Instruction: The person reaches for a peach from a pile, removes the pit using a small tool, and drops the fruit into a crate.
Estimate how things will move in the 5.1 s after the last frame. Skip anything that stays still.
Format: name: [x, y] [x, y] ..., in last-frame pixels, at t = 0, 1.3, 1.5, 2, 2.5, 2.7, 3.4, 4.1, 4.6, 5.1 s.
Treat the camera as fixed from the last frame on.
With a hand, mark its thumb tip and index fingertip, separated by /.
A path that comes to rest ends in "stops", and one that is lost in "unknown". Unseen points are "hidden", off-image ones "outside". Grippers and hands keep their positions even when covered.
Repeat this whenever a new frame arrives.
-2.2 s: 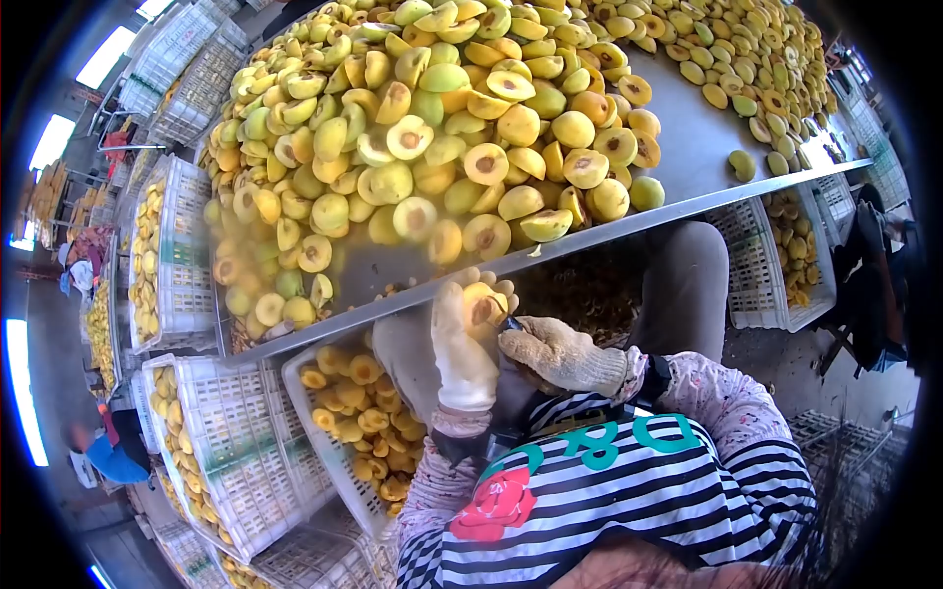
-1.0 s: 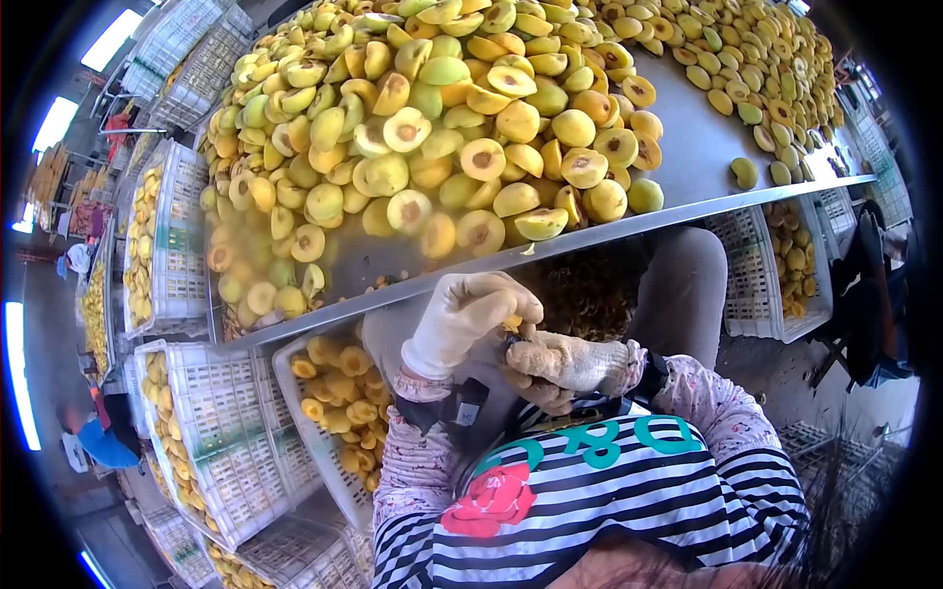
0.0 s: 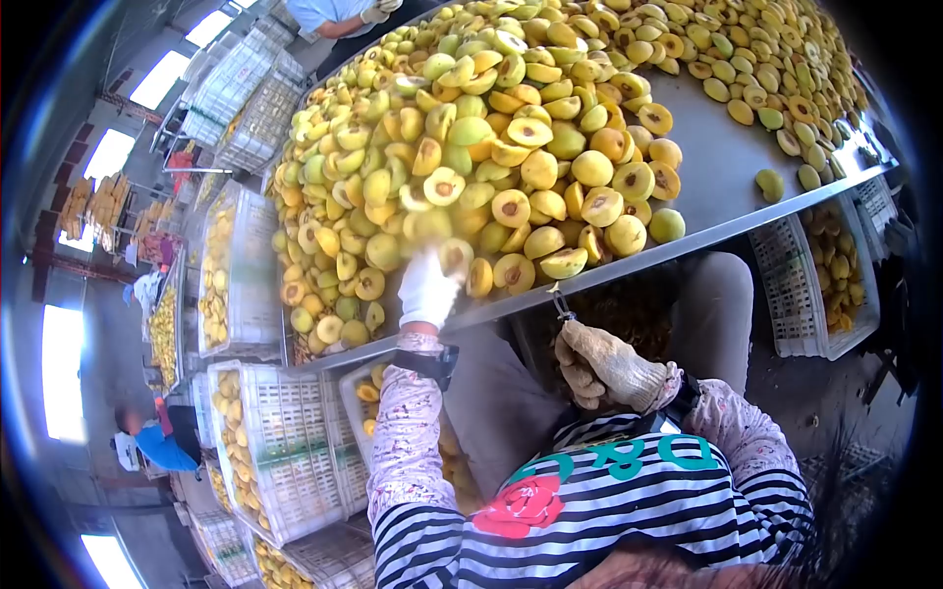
small loop-blade pitting tool: [564, 311] [522, 356] [522, 358] [535, 355] [526, 363] [550, 317] [556, 328] [532, 351] stops
yellow peach half: [426, 236] [496, 336] [494, 339] [517, 332] [520, 333] [460, 352] hidden hidden hidden hidden
yellow peach half: [455, 258] [455, 258] [455, 258] [455, 258] [455, 258] [455, 258] [488, 292] [495, 338] [502, 334] [507, 333]
left hand: [458, 262]/[436, 243] [465, 310]/[482, 306] [467, 315]/[494, 302] [492, 316]/[512, 290] [496, 293]/[521, 270] [436, 324]/[453, 304] [479, 281]/[476, 265] [488, 302]/[522, 318] [480, 312]/[506, 289] [510, 328]/[514, 305]
right hand: [566, 329]/[571, 361] [506, 375]/[520, 392] [503, 377]/[512, 382] [521, 370]/[528, 375] [542, 359]/[564, 400] [555, 335]/[564, 368] [555, 351]/[567, 372] [515, 369]/[525, 361] stops

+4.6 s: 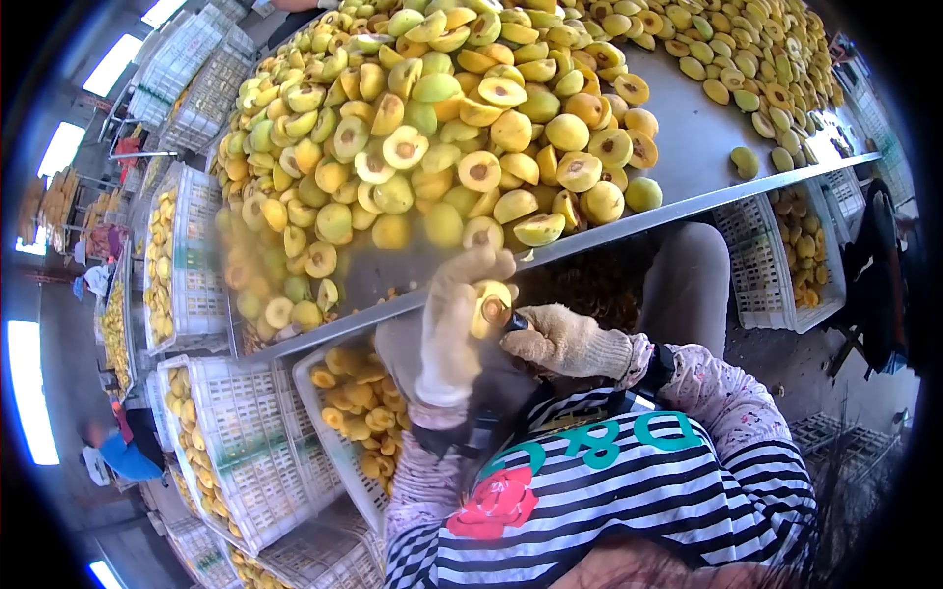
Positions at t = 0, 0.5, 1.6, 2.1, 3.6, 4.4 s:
small loop-blade pitting tool: [514, 320] [513, 324] [520, 328] [550, 290] [506, 334] [515, 337]
yellow peach half: [491, 308] [494, 305] [456, 325] hidden hidden hidden
yellow peach half: [442, 225] [442, 225] [442, 225] [442, 219] [489, 316] [497, 314]
left hand: [458, 283]/[485, 256] [495, 300]/[494, 274] [425, 288]/[452, 268] [457, 240]/[457, 198] [459, 273]/[495, 272] [469, 280]/[508, 286]
right hand: [501, 345]/[500, 343] [498, 347]/[498, 343] [549, 330]/[559, 374] [548, 309]/[557, 344] [492, 359]/[503, 364] [500, 358]/[506, 363]

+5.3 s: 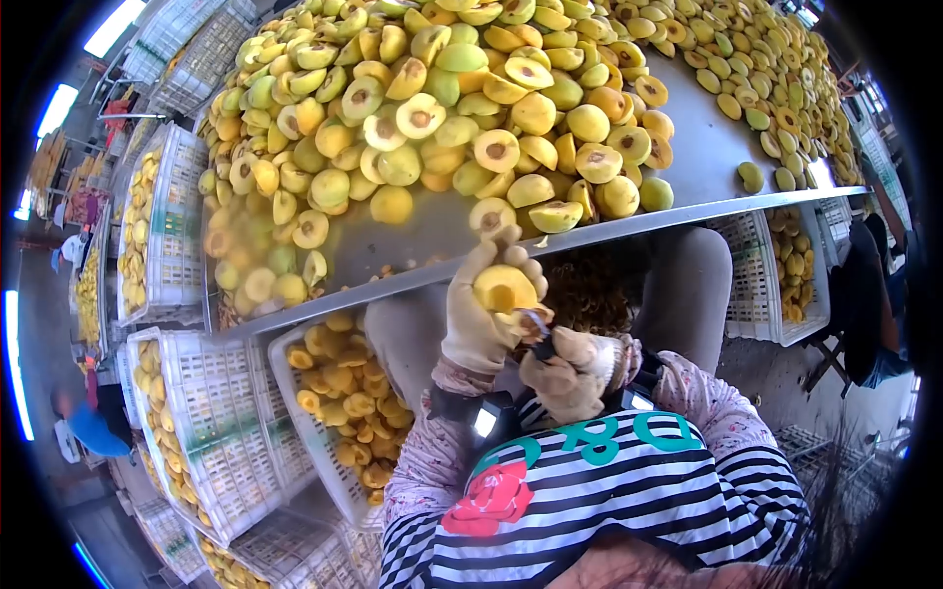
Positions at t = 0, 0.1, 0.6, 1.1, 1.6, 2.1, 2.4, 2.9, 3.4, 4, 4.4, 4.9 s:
small loop-blade pitting tool: [541, 340] [541, 319] [537, 289] [557, 302] [522, 307] [518, 325] [517, 333] [562, 309] [585, 313] [523, 316] [523, 297] [506, 308]
yellow peach half: [504, 292] [469, 296] hidden hidden hidden hidden hidden hidden hidden hidden hidden hidden
yellow peach half: [492, 219] [492, 219] [492, 219] [516, 259] [503, 280] [513, 300] [511, 297] [506, 289] [431, 367] hidden hidden hidden
yellow peach half: [390, 205] [390, 205] [390, 205] [390, 205] [390, 205] [390, 205] [390, 205] [390, 205] [390, 205] [411, 210] [492, 271] [486, 278]
left hand: [483, 244]/[509, 232] [439, 257]/[458, 241] [430, 265]/[421, 250] [523, 251]/[516, 222] [462, 249]/[494, 245] [511, 264]/[532, 268] [502, 254]/[536, 258] [470, 261]/[502, 249] [424, 352]/[433, 343] [426, 219]/[395, 197] [458, 263]/[485, 239] [462, 259]/[488, 241]
right hand: [564, 328]/[570, 378] [553, 315]/[555, 361] [540, 302]/[548, 341] [556, 327]/[553, 345] [504, 327]/[505, 321] [500, 348]/[503, 342] [529, 327]/[545, 371] [540, 340]/[536, 306] [569, 351]/[578, 363] [528, 346]/[532, 358] [511, 317]/[505, 327] [493, 336]/[490, 351]

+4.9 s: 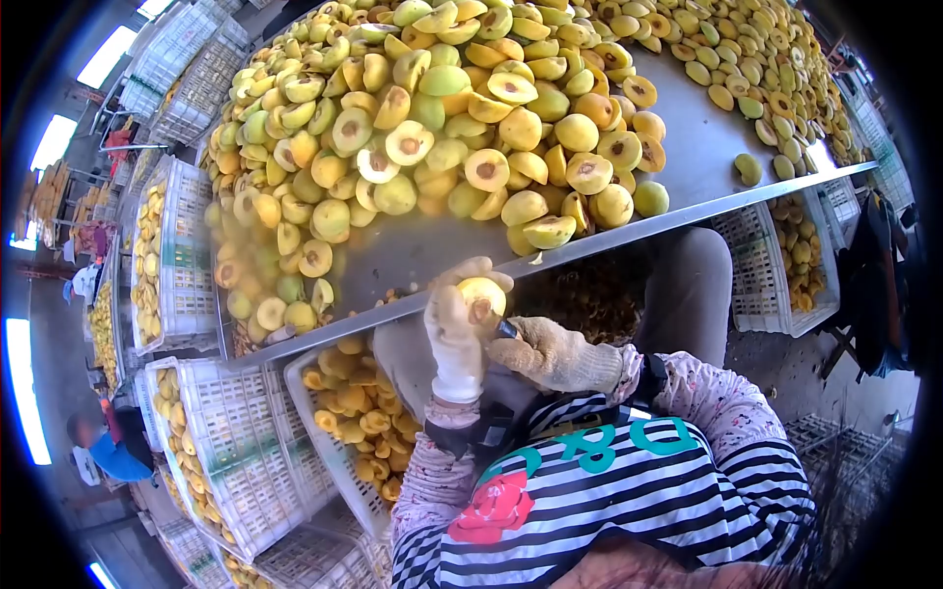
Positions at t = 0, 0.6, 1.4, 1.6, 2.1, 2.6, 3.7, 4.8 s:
small loop-blade pitting tool: [504, 327] [555, 341] [534, 310] [520, 315] [524, 313] [517, 329] [507, 368] [537, 314]
yellow peach half: [480, 300] [543, 308] [414, 410] hidden hidden hidden hidden hidden
yellow peach half: hidden hidden hidden hidden [410, 274] [491, 307] [479, 324] hidden
yellow peach half: hidden hidden hidden hidden [433, 234] [433, 234] [433, 234] [445, 294]
left hand: [454, 285]/[481, 264] [495, 275]/[553, 287] [407, 393]/[410, 367] [325, 299]/[325, 278] [398, 265]/[402, 245] [466, 307]/[486, 275] [448, 286]/[477, 267] [436, 301]/[434, 258]
right hand: [491, 356]/[491, 368] [574, 352]/[587, 390] [520, 346]/[533, 347] [510, 348]/[522, 353] [529, 343]/[539, 353] [500, 350]/[504, 346] [535, 363]/[550, 407] [549, 326]/[551, 366]

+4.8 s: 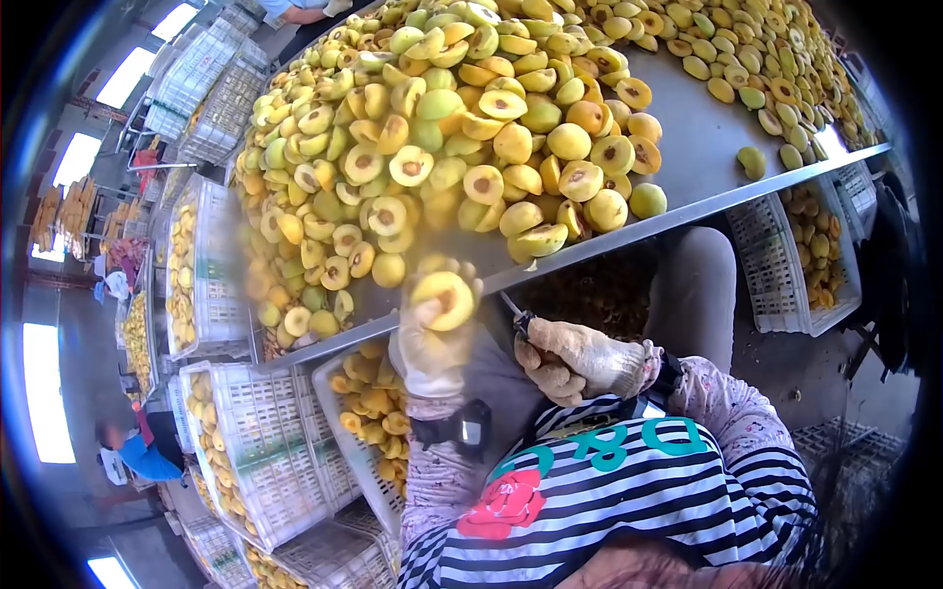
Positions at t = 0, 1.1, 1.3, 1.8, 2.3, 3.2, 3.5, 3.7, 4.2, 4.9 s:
small loop-blade pitting tool: [520, 317] [516, 330] [553, 338] [564, 287] [523, 326] [515, 335] [563, 339] [558, 316] [550, 312] [500, 334]
yellow peach half: [442, 300] [509, 305] [557, 304] hidden hidden hidden hidden hidden hidden hidden
yellow peach half: [386, 215] [386, 215] [386, 215] [386, 215] [468, 300] [502, 311] [540, 301] [492, 316] hidden hidden
yellow peach half: hidden hidden hidden hidden [427, 271] [427, 271] [427, 271] [427, 271] [433, 273] [464, 323]
left hand: [431, 307]/[429, 269] [480, 282]/[509, 282] [536, 264]/[570, 288] [407, 291]/[404, 287] [440, 282]/[474, 261] [479, 284]/[514, 292] [526, 255]/[563, 281] [481, 278]/[507, 286] [442, 272]/[423, 258] [436, 299]/[469, 295]
right hand: [531, 328]/[535, 366] [528, 328]/[540, 374] [571, 339]/[581, 379] [565, 296]/[569, 337] [522, 347]/[533, 368] [500, 355]/[504, 365] [580, 327]/[592, 377] [577, 318]/[589, 364] [551, 329]/[562, 364] [481, 357]/[496, 352]

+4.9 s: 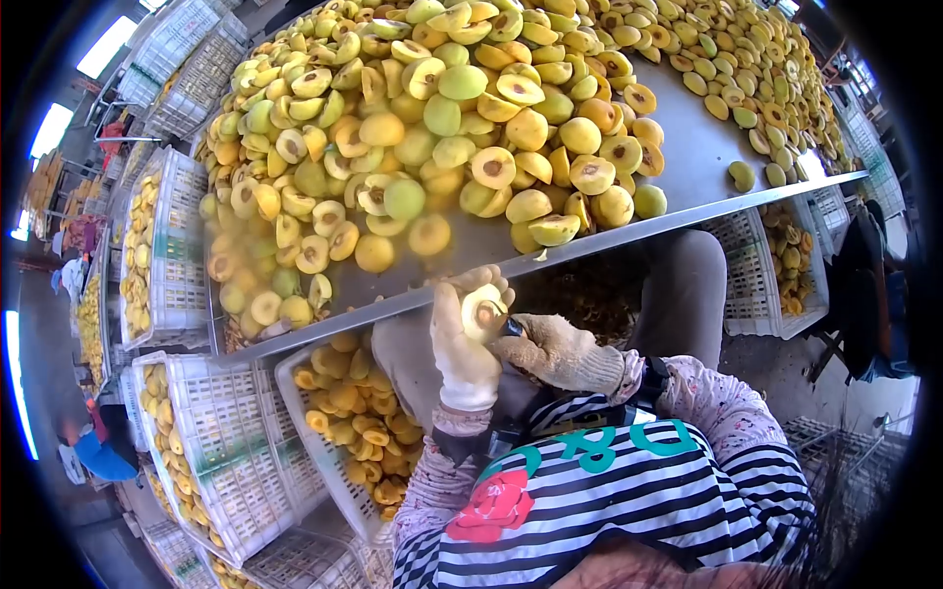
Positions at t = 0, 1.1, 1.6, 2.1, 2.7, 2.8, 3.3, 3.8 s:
small loop-blade pitting tool: [511, 325] [531, 318] [522, 341] [521, 341] [520, 351] [519, 355] [539, 332] [544, 302]
yellow peach half: [483, 311] [504, 309] [500, 332] [512, 315] [516, 325] [516, 330] [481, 317] hidden
left hand: [450, 284]/[485, 281] [461, 299]/[491, 270] [490, 305]/[506, 298] [494, 290]/[506, 265] [488, 301]/[499, 260] [493, 305]/[510, 262] [448, 279]/[464, 254] [368, 273]/[359, 256]
right hand: [495, 349]/[503, 345] [519, 339]/[522, 341] [511, 360]/[520, 338] [513, 367]/[518, 359] [514, 367]/[542, 398] [516, 373]/[541, 400] [556, 328]/[570, 374] [546, 315]/[551, 355]

